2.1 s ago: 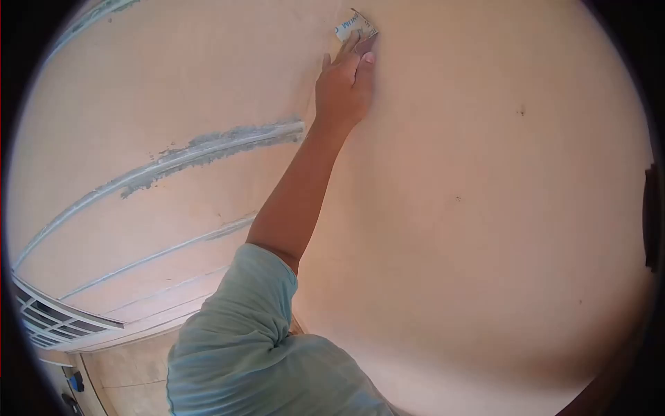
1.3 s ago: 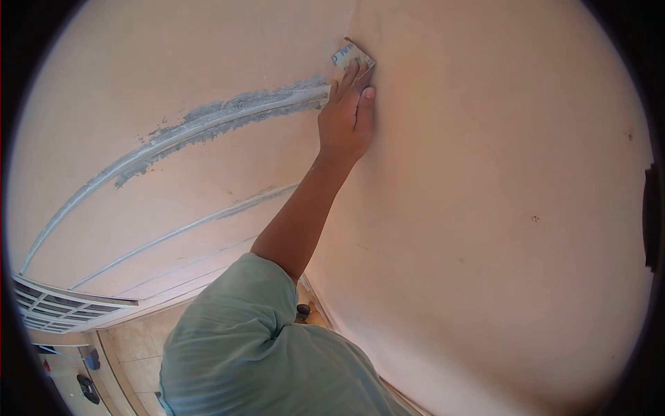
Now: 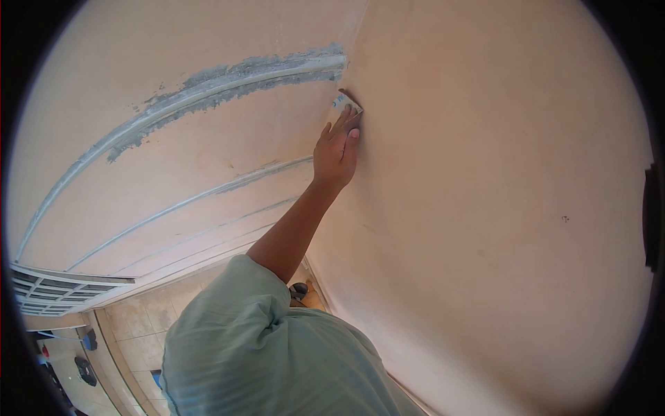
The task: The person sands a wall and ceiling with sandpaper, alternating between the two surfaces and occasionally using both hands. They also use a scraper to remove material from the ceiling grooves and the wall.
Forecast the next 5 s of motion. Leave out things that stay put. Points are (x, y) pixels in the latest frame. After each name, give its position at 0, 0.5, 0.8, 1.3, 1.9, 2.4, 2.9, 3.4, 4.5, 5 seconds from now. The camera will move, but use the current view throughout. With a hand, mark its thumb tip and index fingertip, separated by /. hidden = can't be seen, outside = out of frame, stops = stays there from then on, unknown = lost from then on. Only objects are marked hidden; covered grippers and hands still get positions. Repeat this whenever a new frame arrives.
piece of sandpaper: (347, 105) (336, 130) (356, 169) (356, 169) (358, 171) (358, 171) (358, 171) (359, 171) hidden hidden
left hand: (355, 132)/(356, 118) (333, 160)/(336, 146) (360, 199)/(365, 177) stops

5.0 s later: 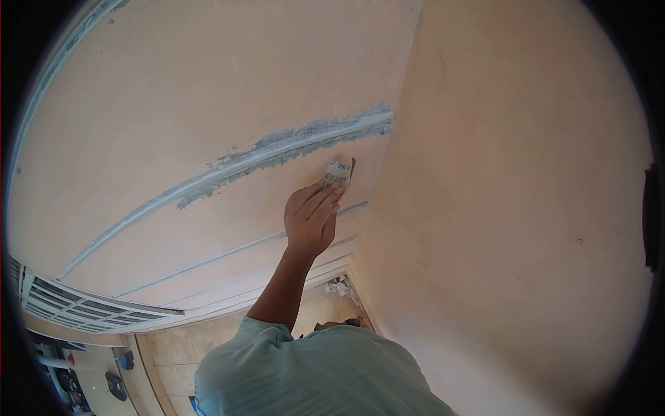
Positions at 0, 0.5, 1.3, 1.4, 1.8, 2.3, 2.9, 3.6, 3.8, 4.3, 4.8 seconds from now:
piece of sandpaper: hidden hidden (333, 196) (333, 196) (332, 194) (328, 195) (234, 226) (235, 224) (234, 223) (230, 228) (178, 135)

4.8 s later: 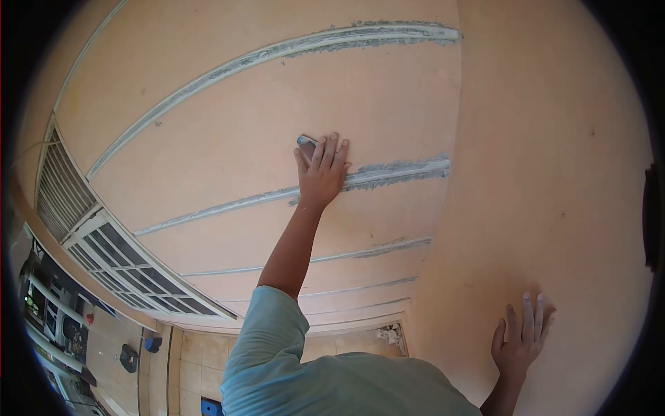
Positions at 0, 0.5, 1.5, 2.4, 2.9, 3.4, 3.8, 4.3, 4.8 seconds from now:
piece of sandpaper: (310, 149) (305, 148) (313, 110) (374, 89) (402, 76) (425, 57) (434, 51) (448, 55) (441, 70)
left hand: (345, 164)/(341, 142) (320, 170)/(328, 148) (325, 116)/(314, 115) (362, 103)/(376, 83) (418, 111)/(420, 80) (439, 92)/(438, 59) (450, 103)/(454, 70) (444, 73)/(455, 62) (444, 89)/(455, 77)
right hand: (510, 319)/(513, 308) (506, 319)/(507, 311) (503, 320)/(506, 312) (505, 298)/(505, 285) (499, 307)/(500, 298) (497, 309)/(498, 300) (495, 309)/(496, 301) (492, 312)/(496, 300) (491, 313)/(495, 301)

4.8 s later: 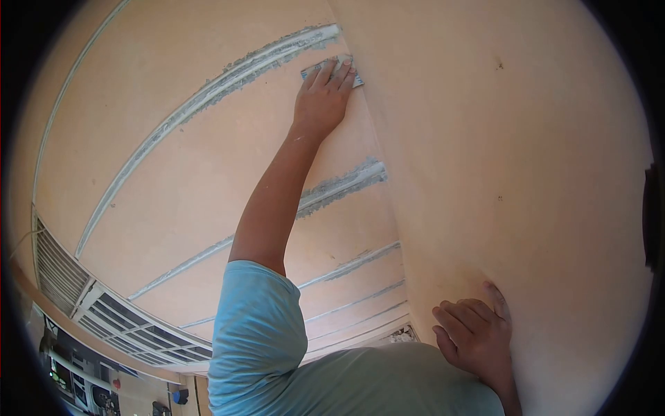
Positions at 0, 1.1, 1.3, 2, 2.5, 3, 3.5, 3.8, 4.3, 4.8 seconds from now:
piece of sandpaper: (332, 73) (314, 80) (344, 104) (339, 174) (360, 157) (196, 203) (150, 173) (246, 147) (244, 145) (248, 126)
left hand: (342, 92)/(351, 74) (327, 101)/(332, 80) (346, 118)/(349, 98) (347, 186)/(350, 168) (361, 169)/(369, 151) (212, 192)/(196, 188) (179, 159)/(166, 148) (257, 159)/(256, 141) (250, 164)/(249, 155) (273, 167)/(233, 147)
right hand: (443, 326)/(443, 313) (435, 332)/(435, 315) (434, 330)/(434, 313) (434, 330)/(433, 312) (435, 328)/(434, 309) (436, 329)/(431, 311) (431, 314)/(429, 299) (408, 302)/(408, 287) (282, 176)/(267, 168) (264, 130)/(263, 127)

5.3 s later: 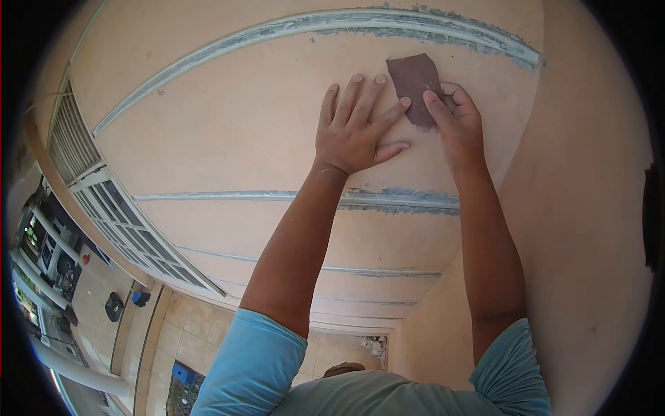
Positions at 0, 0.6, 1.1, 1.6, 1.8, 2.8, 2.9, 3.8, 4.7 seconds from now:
piece of sandpaper: (416, 89) (454, 57) (440, 65) (317, 71) (497, 76) (463, 152) (390, 180) (420, 181) (500, 80)
left hand: (411, 142)/(403, 100) (393, 120)/(380, 81) (358, 123)/(346, 81) (283, 102)/(255, 71) (281, 102)/(254, 71) stops
right hand: (427, 92)/(426, 91) (455, 87)/(450, 57) (438, 94)/(427, 62) (326, 101)/(317, 73) (439, 82)/(476, 63) (412, 167)/(453, 150) (364, 207)/(394, 174) (378, 209)/(410, 180) (445, 89)/(471, 64)

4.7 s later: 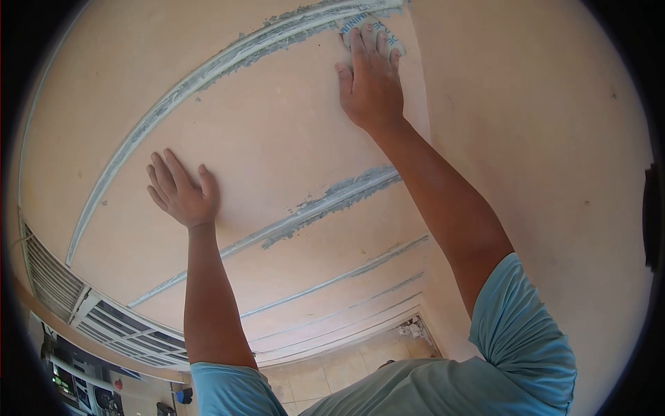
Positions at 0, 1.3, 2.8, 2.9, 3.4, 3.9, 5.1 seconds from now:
piece of sandpaper: (371, 38) (379, 42) (466, 291) (465, 291) (441, 303) (417, 304) (310, 83)
left hand: (199, 166)/(166, 148) (198, 167)/(167, 149) (343, 257)/(343, 244) (396, 275)/(407, 271) (435, 305)/(431, 305) (421, 307)/(418, 301) (314, 101)/(315, 78)
right hand: (327, 76)/(338, 42) (363, 75)/(354, 50) (479, 282)/(473, 273) (477, 281)/(471, 273) (453, 295)/(454, 294) (454, 303)/(457, 294) (454, 307)/(453, 292)

